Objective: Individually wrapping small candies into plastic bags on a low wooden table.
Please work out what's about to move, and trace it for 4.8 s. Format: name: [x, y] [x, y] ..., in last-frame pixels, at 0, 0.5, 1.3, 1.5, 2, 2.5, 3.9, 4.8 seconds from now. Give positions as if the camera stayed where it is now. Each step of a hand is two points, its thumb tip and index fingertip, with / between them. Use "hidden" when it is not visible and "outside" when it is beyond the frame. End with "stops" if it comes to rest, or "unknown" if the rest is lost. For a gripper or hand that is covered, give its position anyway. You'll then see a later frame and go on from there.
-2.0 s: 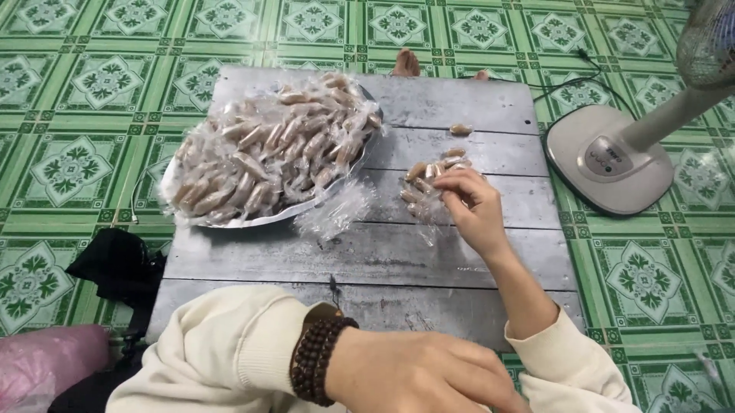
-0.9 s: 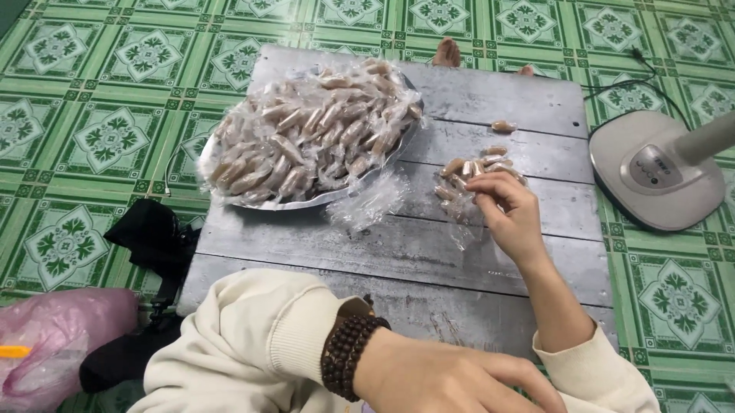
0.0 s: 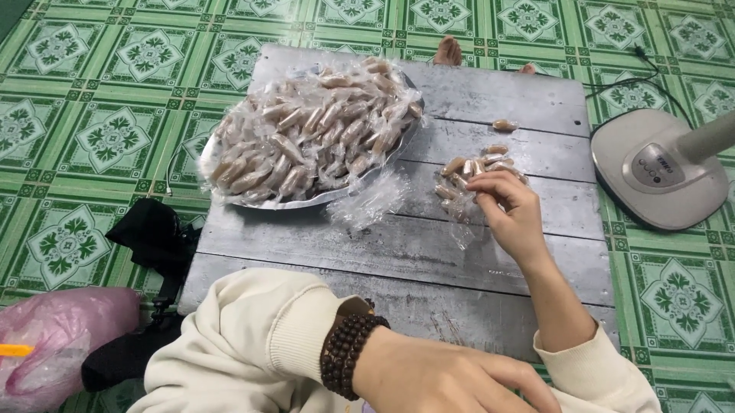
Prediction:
small clear plastic wrapper: [463, 220] [462, 220] [460, 222] [460, 221] [458, 221] [457, 223] [455, 222] [442, 211]
left hand: outside outside outside outside outside outside outside [438, 181]/[458, 153]
right hand: [480, 191]/[467, 188] [480, 192]/[467, 188] [476, 197]/[465, 192] [475, 198]/[465, 192] [476, 198]/[463, 193] [476, 194]/[463, 191] [474, 200]/[461, 193] [459, 201]/[457, 185]

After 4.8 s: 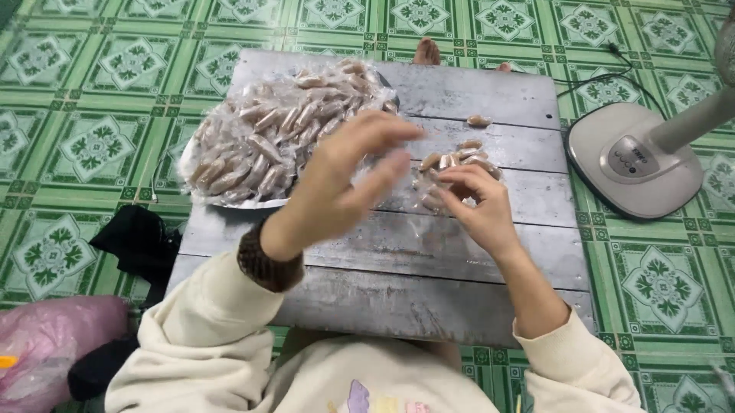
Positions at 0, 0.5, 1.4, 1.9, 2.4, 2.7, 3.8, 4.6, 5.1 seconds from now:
small clear plastic wrapper: [425, 206] [431, 203] [435, 214] [428, 211] [426, 236] [420, 241] [426, 250] [382, 227] [405, 241]
left hand: [410, 174]/[427, 146] [427, 230]/[430, 189] [408, 205]/[420, 208] [407, 202]/[413, 184] [415, 209]/[426, 197] [417, 210]/[430, 200] [417, 224]/[431, 217] [407, 205]/[427, 202] [416, 213]/[430, 207]
right hand: [441, 196]/[439, 181] [439, 191]/[435, 185] [444, 194]/[454, 167] [449, 190]/[457, 166] [453, 185]/[439, 184] [434, 206]/[427, 203] [434, 218]/[431, 216] [438, 205]/[426, 202] [435, 209]/[427, 211]

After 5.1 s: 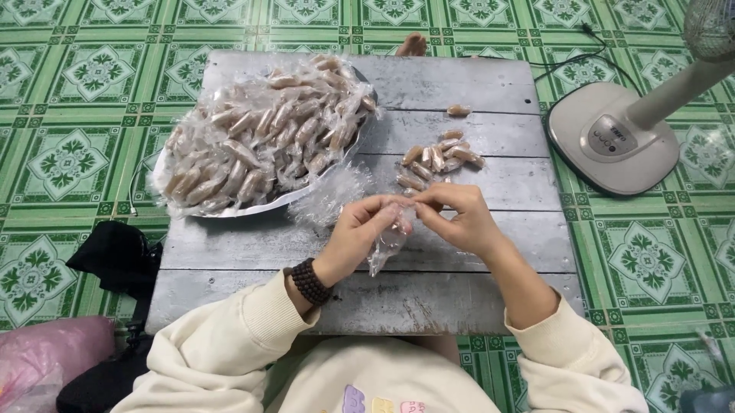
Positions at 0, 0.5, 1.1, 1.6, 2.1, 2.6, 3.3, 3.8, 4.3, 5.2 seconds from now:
small clear plastic wrapper: [388, 237] [392, 239] [367, 233] [388, 241] [400, 245] [368, 234] [363, 233] [388, 246] [367, 234] [388, 245]
left hand: [397, 208]/[412, 201] [397, 204]/[414, 189] [381, 195]/[398, 197] [388, 204]/[405, 205] [393, 209]/[409, 209] [375, 195]/[391, 196] [372, 192]/[388, 195] [389, 204]/[403, 209] [369, 190]/[382, 196] [386, 203]/[402, 212]
right hand: [417, 202]/[409, 205] [424, 196]/[416, 198] [426, 195]/[412, 198] [418, 205]/[410, 207] [421, 205]/[424, 212] [422, 204]/[408, 203] [418, 208]/[407, 206] [417, 208]/[412, 213] [421, 200]/[407, 201] [414, 212]/[418, 218]

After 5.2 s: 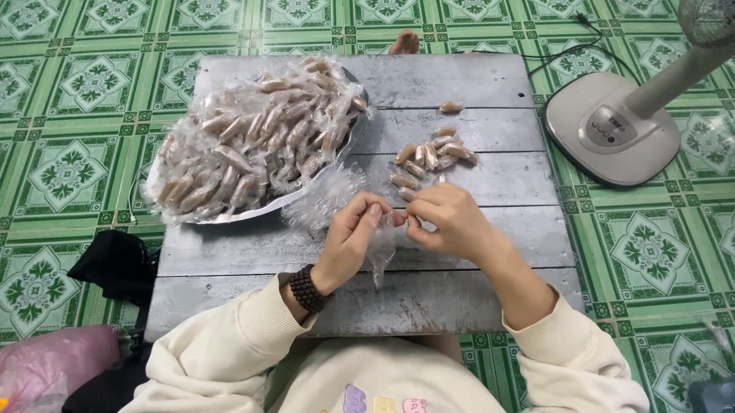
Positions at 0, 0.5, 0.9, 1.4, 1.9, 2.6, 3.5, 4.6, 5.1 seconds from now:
small clear plastic wrapper: [381, 247] [348, 233] [342, 233] [326, 235] [347, 238] [355, 245] [370, 259] [320, 242] [347, 239]
left hand: [377, 205]/[393, 213] [352, 192]/[364, 195] [350, 192]/[362, 193] [349, 193]/[357, 204] [353, 196]/[366, 205] [356, 199]/[371, 210] [370, 212]/[384, 225] [345, 197]/[352, 208] [358, 195]/[371, 204]
right hand: [406, 212]/[410, 218] [406, 204]/[399, 207] [403, 211]/[396, 208] [399, 216]/[392, 217] [401, 210]/[389, 212] [405, 209]/[394, 214] [416, 203]/[409, 212] [397, 219]/[393, 224] [403, 210]/[393, 217]

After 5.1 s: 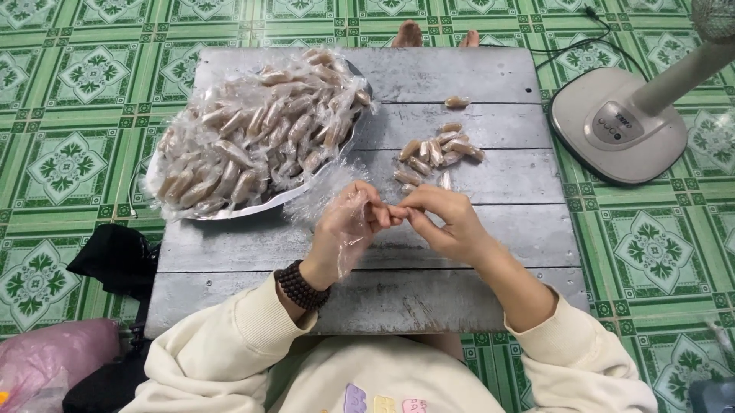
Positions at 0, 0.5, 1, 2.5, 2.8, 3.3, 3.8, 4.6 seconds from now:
small clear plastic wrapper: [349, 235] [375, 247] [386, 251] [344, 235] [341, 231] [362, 242] [366, 243] [377, 254]
left hand: [361, 191]/[374, 199] [371, 202]/[387, 212] [378, 211]/[392, 220] [353, 190]/[366, 198] [351, 187]/[366, 198] [364, 194]/[375, 206] [366, 195]/[378, 208] [373, 207]/[387, 221]
right hand: [406, 207]/[396, 214] [408, 216]/[397, 219] [407, 223]/[396, 226] [410, 203]/[395, 198] [405, 214]/[400, 211] [408, 214]/[395, 220] [406, 218]/[390, 221] [409, 217]/[399, 225]

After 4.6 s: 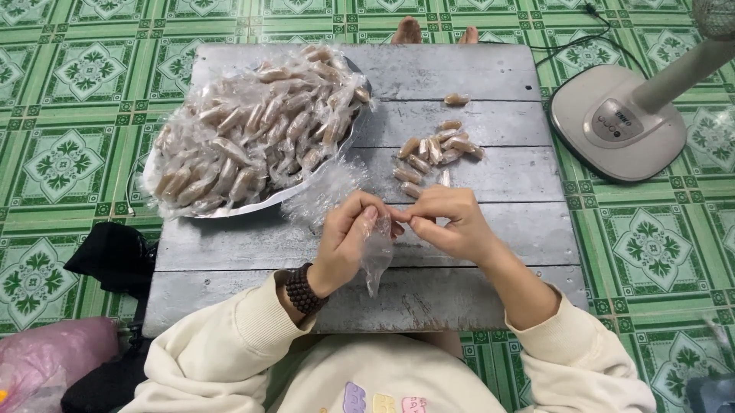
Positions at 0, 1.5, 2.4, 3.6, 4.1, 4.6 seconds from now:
small clear plastic wrapper: [377, 252] [321, 242] [339, 245] [325, 245] stops
left hand: [373, 205]/[387, 219] [349, 196]/[349, 209] [368, 208]/[373, 220] [353, 201]/[356, 215] [350, 196]/[354, 210] [348, 199]/[352, 213]
right hand: [409, 215]/[399, 222] [400, 218]/[396, 220] [506, 175]/[493, 193] [427, 232]/[441, 220] [422, 241]/[438, 229] [412, 247]/[432, 235]

